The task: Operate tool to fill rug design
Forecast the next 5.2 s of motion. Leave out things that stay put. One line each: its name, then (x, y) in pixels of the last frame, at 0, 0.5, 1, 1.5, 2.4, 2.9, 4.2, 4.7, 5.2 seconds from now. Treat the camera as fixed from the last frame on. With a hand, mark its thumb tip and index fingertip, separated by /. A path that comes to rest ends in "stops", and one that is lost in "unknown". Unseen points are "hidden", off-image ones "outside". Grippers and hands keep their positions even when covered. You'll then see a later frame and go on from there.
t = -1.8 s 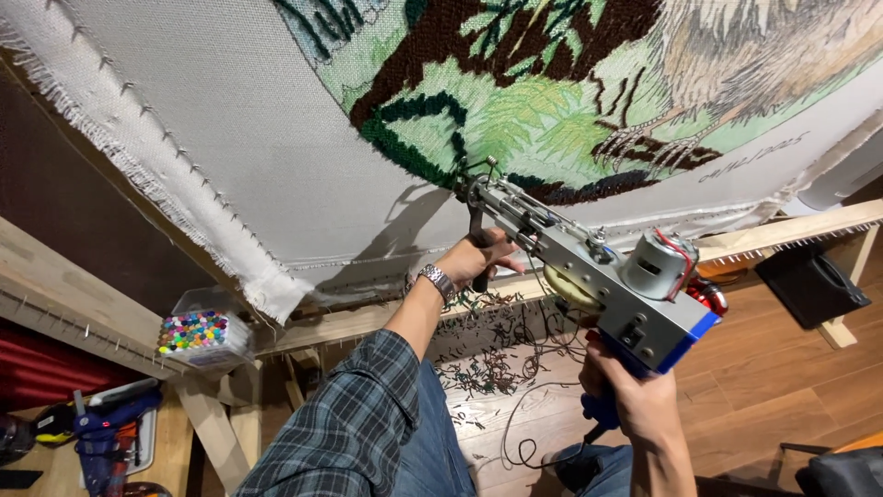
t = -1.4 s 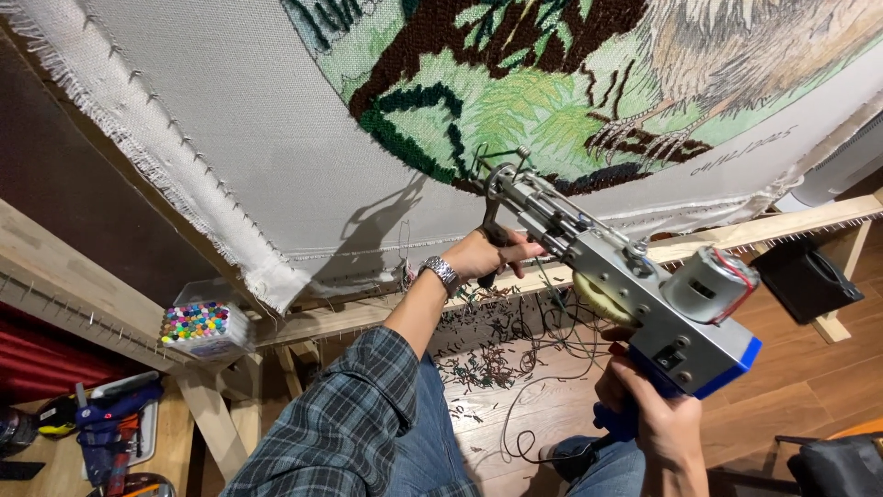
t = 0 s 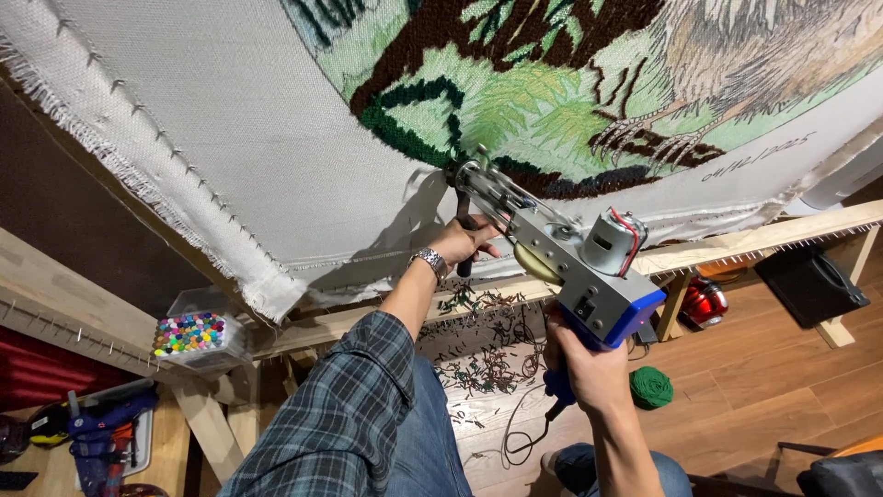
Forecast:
silver and blue tufting gun: (568, 264) (579, 266) (640, 297) (606, 293) (571, 266) (576, 266) (659, 337) (614, 310) (595, 287)
left hand: (497, 231)/(495, 231) (503, 228)/(503, 227) (541, 257)/(544, 257) (526, 278)/(519, 280) (506, 241)/(489, 230) (506, 232)/(491, 219) (561, 287)/(543, 300) (537, 277)/(534, 277) (523, 259)/(514, 250)
right hand: (555, 323)/(551, 319) (566, 328)/(565, 331) (619, 372)/(621, 372) (594, 364)/(606, 367) (557, 321)/(551, 317) (560, 320)/(559, 315) (648, 409)/(634, 374) (605, 374)/(599, 360) (585, 348)/(576, 333)

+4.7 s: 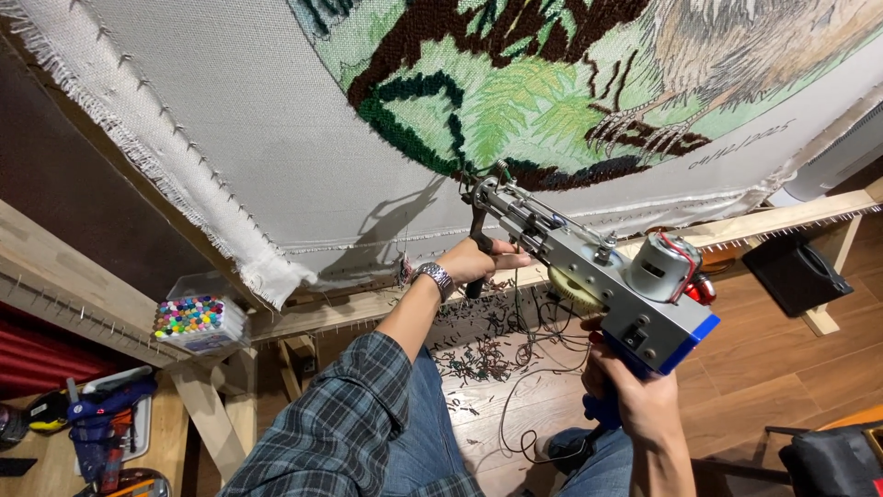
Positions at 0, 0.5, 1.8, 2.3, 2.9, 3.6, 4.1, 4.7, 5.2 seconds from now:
silver and blue tufting gun: (604, 289) (587, 268) (612, 279) (616, 289) (596, 272) (566, 244) (581, 254) (645, 296) (633, 294)
left hand: (530, 258)/(527, 261) (516, 242)/(508, 236) (525, 242)/(499, 254) (535, 253)/(515, 269) (520, 251)/(510, 261) (500, 219)/(494, 213) (508, 225)/(497, 229) (459, 199)/(468, 207) (452, 177)/(457, 168)
right hand: (596, 350)/(590, 338) (577, 326)/(568, 312) (604, 348)/(604, 336) (603, 354)/(599, 339) (582, 334)/(574, 314) (548, 300)/(545, 294) (568, 316)/(577, 320) (626, 365)/(621, 345) (618, 365)/(615, 344)

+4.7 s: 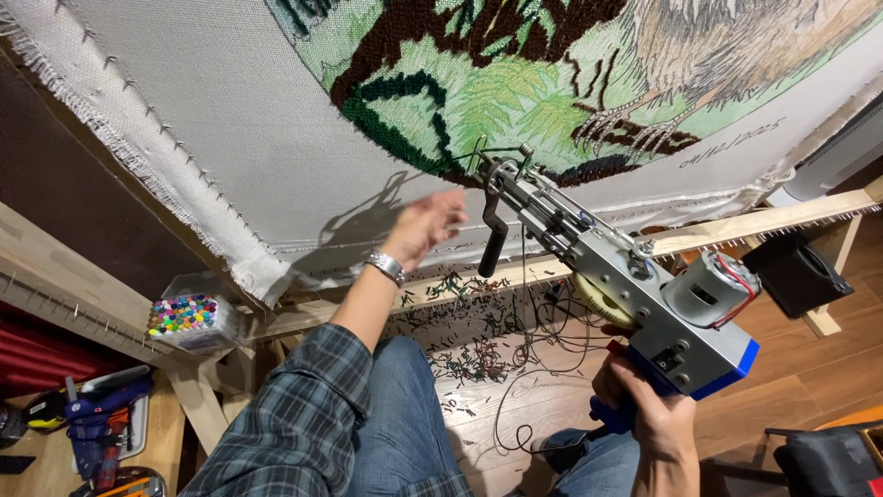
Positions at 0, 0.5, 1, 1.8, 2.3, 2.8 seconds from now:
silver and blue tufting gun: (632, 294) (620, 292) (626, 293) (639, 313) stops
left hand: (450, 199)/(459, 207) (445, 179)/(450, 169) (463, 189)/(469, 195) (517, 269)/(525, 248) (523, 273)/(530, 270) (530, 275)/(538, 286)
right hand: (613, 363)/(609, 343) (606, 363)/(604, 342) (610, 365)/(606, 341) (629, 385)/(611, 354) (627, 385)/(611, 356) (635, 387)/(621, 360)

